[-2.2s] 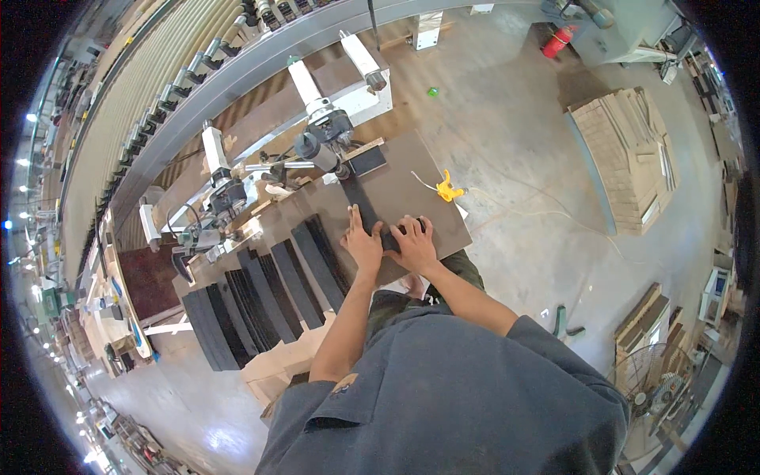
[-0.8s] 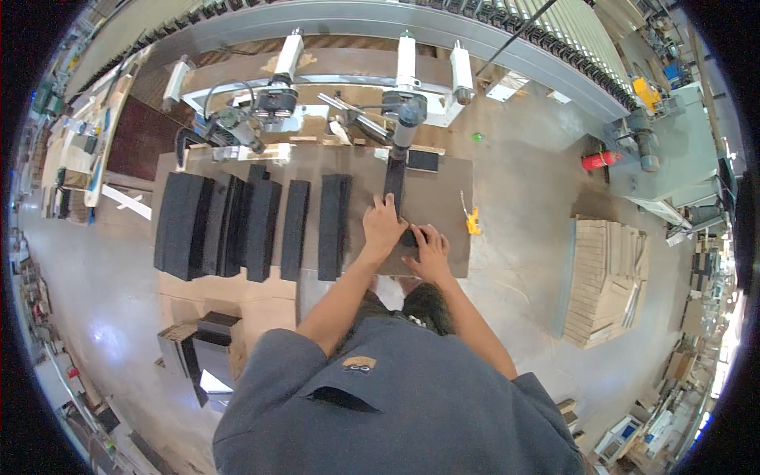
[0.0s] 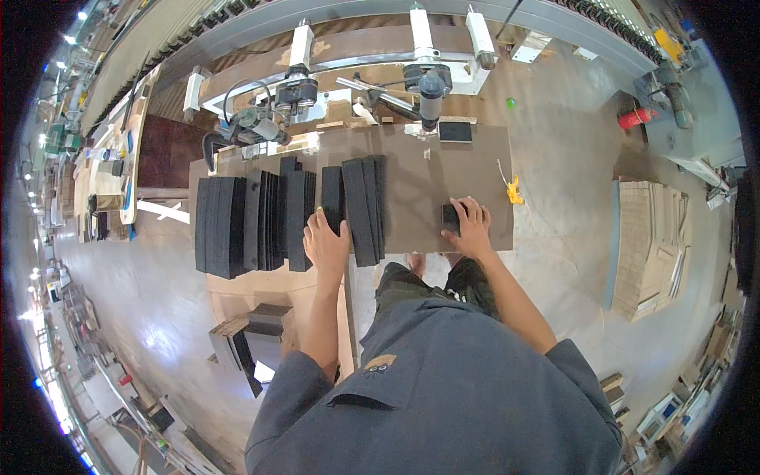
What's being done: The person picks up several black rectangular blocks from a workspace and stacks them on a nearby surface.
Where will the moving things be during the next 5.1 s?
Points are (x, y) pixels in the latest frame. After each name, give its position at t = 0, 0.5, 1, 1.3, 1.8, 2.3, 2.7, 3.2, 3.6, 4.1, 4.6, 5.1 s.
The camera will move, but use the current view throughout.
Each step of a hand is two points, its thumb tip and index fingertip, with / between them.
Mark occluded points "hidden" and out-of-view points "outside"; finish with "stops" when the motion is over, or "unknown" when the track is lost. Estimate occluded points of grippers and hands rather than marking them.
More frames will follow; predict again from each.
long black strip: (332, 209) (397, 194) (427, 173) (424, 182) (421, 183) (422, 183) (424, 179) (427, 177) (427, 178) (425, 177) (430, 188) (426, 174)
left hand: (341, 222)/(318, 207) (405, 218)/(382, 191) (430, 189)/(419, 172) (423, 228)/(417, 198) (420, 228)/(410, 199) (423, 227)/(417, 197) (423, 221)/(416, 191) (426, 219)/(417, 185) (415, 172)/(441, 160) (421, 172)/(435, 169) (416, 202)/(422, 177) (433, 175)/(417, 161)
right hand: (443, 233)/(453, 200) (436, 237)/(450, 199) (431, 228)/(450, 202) (431, 227)/(447, 206) (431, 228)/(445, 206) (432, 224)/(447, 205) (433, 220)/(448, 200) (435, 218)/(451, 198) (436, 222)/(448, 199) (448, 222)/(453, 198) (446, 231)/(455, 201) (432, 232)/(453, 201)

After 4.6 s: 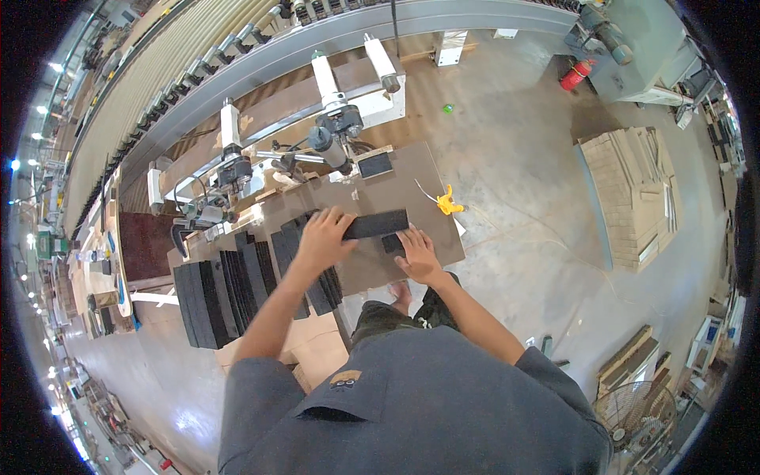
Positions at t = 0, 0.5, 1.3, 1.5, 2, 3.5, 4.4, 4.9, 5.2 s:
long black strip: (362, 226) (361, 211) (363, 214) (364, 215) (362, 210) (357, 213) (310, 261) stops
long black strip: (283, 251) (283, 251) (283, 251) (283, 251) (283, 251) (283, 251) (283, 251) (283, 251) (279, 270)
stack of black strips: (319, 281) (319, 281) (319, 281) (319, 281) (319, 281) (319, 281) (322, 258) (317, 261) (313, 259)
left hand: (353, 243)/(352, 218) (369, 210)/(351, 202) (367, 236)/(354, 212) (368, 235)/(355, 212) (367, 228)/(353, 204) (377, 221)/(362, 196) (305, 249)/(302, 252) (309, 264)/(321, 263) (296, 273)/(269, 268)
right hand: (398, 259)/(396, 229) (383, 265)/(394, 229) (383, 259)/(393, 235) (385, 260)/(394, 235) (383, 251)/(394, 227) (393, 257)/(393, 229) (348, 219)/(350, 219) (316, 264)/(332, 257) (332, 260)/(348, 241)

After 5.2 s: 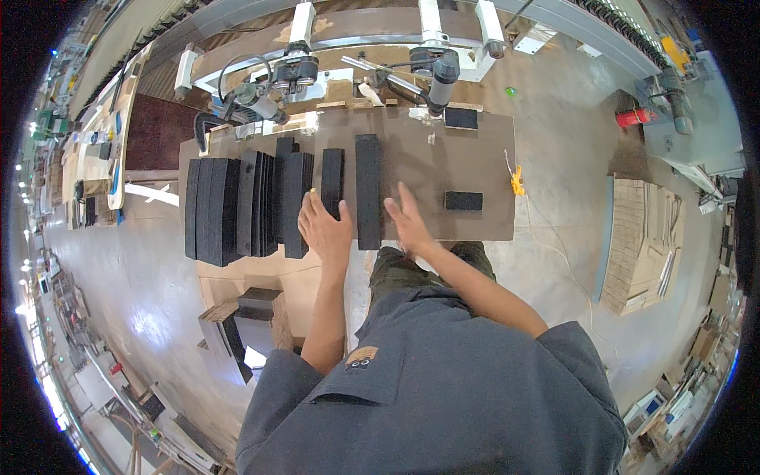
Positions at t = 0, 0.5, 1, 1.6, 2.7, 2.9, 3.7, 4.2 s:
long black strip: (331, 192) (364, 177) (431, 163) stops
small black block: (463, 201) (459, 203) (455, 203) stops
left hand: (341, 200)/(311, 187) (373, 214)/(352, 189) (442, 184)/(421, 164) (438, 169)/(418, 149) (418, 212)/(414, 183) stops
right hand: (388, 198)/(402, 183) (449, 210)/(466, 186) (443, 217)/(461, 188) (430, 221)/(458, 188) (433, 214)/(454, 191) stops

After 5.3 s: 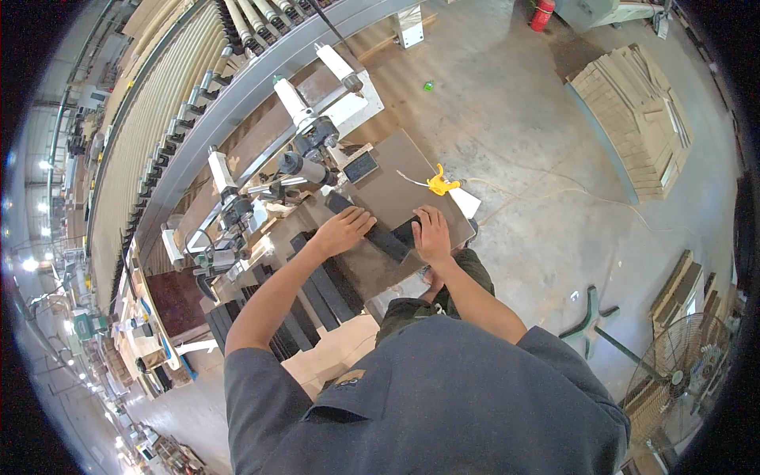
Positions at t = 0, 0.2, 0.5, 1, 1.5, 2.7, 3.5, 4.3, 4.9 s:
long black strip: (368, 228) (376, 224) (357, 224) (364, 219) (366, 220) (367, 215) (364, 214) (316, 262) (315, 276)
long black strip: (317, 302) (317, 302) (317, 302) (317, 302) (317, 302) (317, 302) (317, 302) (317, 302) (313, 286)
left hand: (362, 236)/(374, 219) (377, 240)/(362, 219) (368, 224)/(349, 229) (376, 233)/(352, 223) (389, 258)/(370, 240) (388, 252)/(368, 234) (387, 219)/(356, 209) (345, 275)/(320, 265) (326, 292)/(303, 284)
right hand: (412, 225)/(416, 210) (414, 227)/(417, 212) (408, 232)/(415, 212) (406, 237)/(415, 214) (395, 254)/(406, 224) (396, 249)/(406, 220) (405, 240)/(409, 222) (409, 236)/(410, 220) (410, 234)/(410, 218)

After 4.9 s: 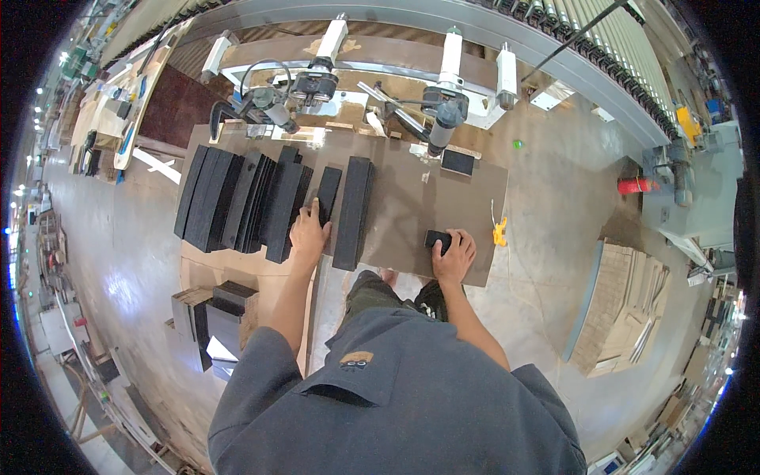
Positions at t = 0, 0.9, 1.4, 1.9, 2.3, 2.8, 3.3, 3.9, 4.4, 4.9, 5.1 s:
long black strip: (323, 208) (420, 196) (420, 195) (421, 195) (423, 190) (423, 188) (421, 196) (424, 195) (394, 207) (415, 199) (412, 194)
left hand: (327, 223)/(315, 198) (431, 202)/(422, 184) (431, 202)/(425, 185) (431, 201)/(425, 185) (433, 199)/(426, 182) (433, 195)/(427, 178) (432, 200)/(426, 183) (433, 200)/(422, 178) (388, 218)/(402, 188) (409, 197)/(423, 177) (419, 221)/(404, 187)
right hand: (439, 242)/(450, 231) (428, 246)/(447, 233) (417, 248)/(445, 234) (417, 249)/(444, 234) (418, 246)/(444, 232) (418, 244)/(446, 228) (418, 247)/(446, 233) (429, 242)/(449, 230) (433, 243)/(446, 232) stops

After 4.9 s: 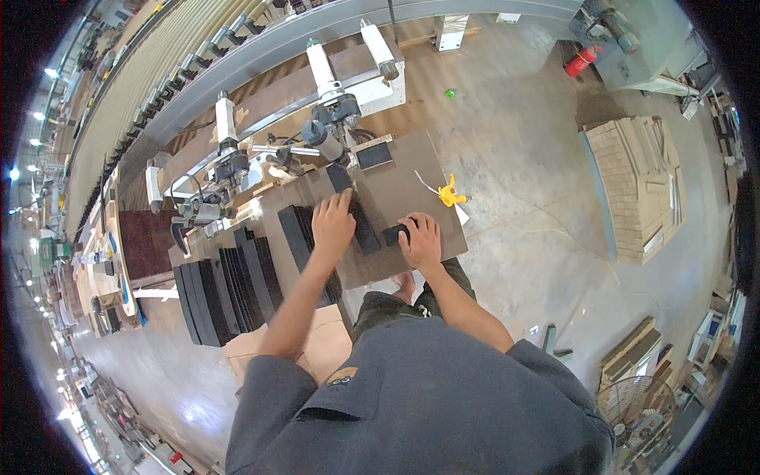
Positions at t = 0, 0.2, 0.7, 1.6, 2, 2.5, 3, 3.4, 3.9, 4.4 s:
long black strip: (354, 211) (353, 207) (359, 204) (350, 200) (349, 193) (351, 198) (354, 200) (362, 204) (311, 241) (317, 249)
left hand: (348, 213)/(348, 189) (374, 226)/(344, 205) (376, 218)/(363, 197) (365, 212)/(356, 196) (364, 205)/(355, 191) (367, 212)/(357, 197) (369, 217)/(356, 198) (375, 223)/(355, 204) (321, 265)/(304, 251) (279, 284)/(261, 273)
right hand: (400, 235)/(403, 221) (399, 237)/(402, 222) (384, 251)/(398, 222) (377, 246)/(394, 217) (376, 241)/(393, 210) (379, 246)/(394, 216) (382, 249)/(395, 220) (401, 244)/(406, 219) stops

